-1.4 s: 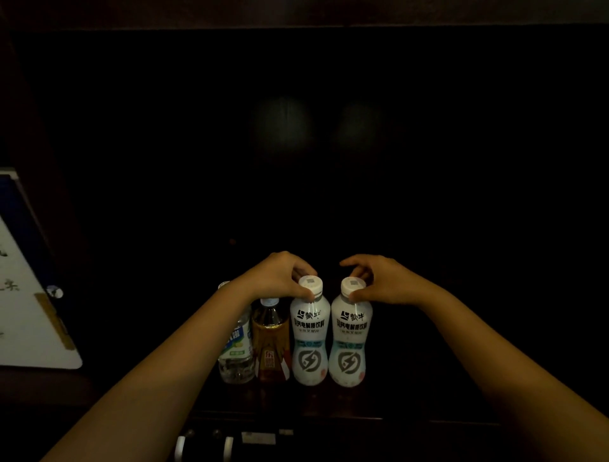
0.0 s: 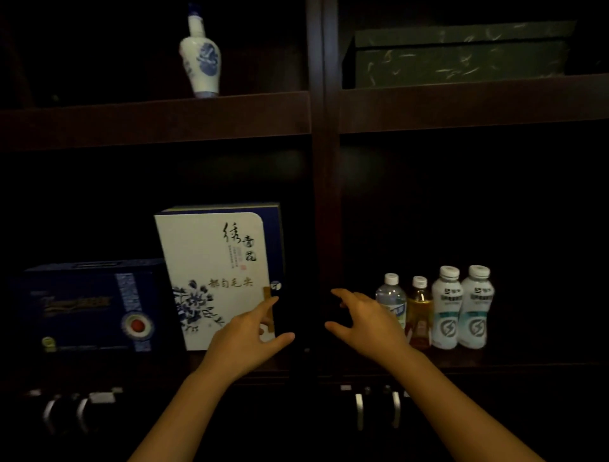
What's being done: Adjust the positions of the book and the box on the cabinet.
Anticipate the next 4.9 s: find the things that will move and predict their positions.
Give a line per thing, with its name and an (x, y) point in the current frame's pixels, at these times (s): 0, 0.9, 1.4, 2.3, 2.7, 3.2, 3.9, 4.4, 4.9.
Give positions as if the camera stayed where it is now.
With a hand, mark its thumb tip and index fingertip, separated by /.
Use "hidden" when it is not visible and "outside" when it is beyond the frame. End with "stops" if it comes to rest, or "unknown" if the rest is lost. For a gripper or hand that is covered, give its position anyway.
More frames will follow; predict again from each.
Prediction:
left hand: (294, 329)/(279, 288) (173, 279)/(155, 253) (175, 237)/(168, 221) (167, 237)/(164, 219) (168, 237)/(163, 220) (61, 246)/(52, 241) (55, 288)/(51, 271) (55, 294)/(54, 274) (56, 296)/(56, 275)
right hand: (324, 320)/(331, 281) (267, 268)/(292, 236) (273, 239)/(291, 227) (270, 239)/(288, 227) (273, 241)/(290, 228) (268, 242)/(289, 231) (136, 287)/(145, 263) (140, 284)/(147, 266) (141, 291)/(145, 276)

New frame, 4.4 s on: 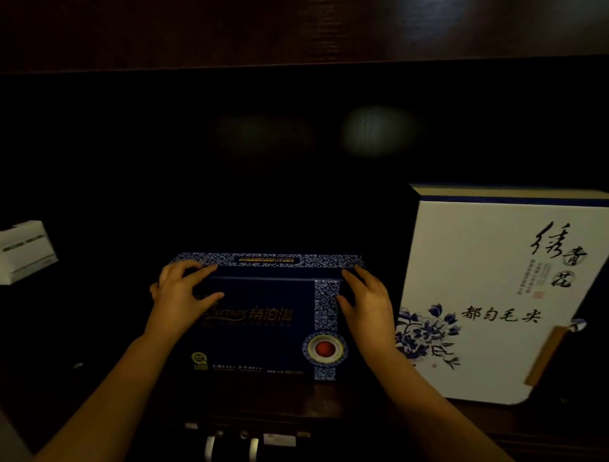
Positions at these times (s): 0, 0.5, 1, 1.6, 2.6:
dark blue tea box: (259, 322) (264, 327) (267, 329) (274, 329) (274, 332)
left hand: (217, 300)/(210, 271) (221, 304)/(216, 273) (225, 306)/(219, 270) (230, 307)/(225, 272) (233, 304)/(226, 268)
right hand: (342, 296)/(347, 269) (354, 310)/(360, 288) (351, 319)/(349, 278) (367, 324)/(360, 286) (365, 328)/(362, 288)

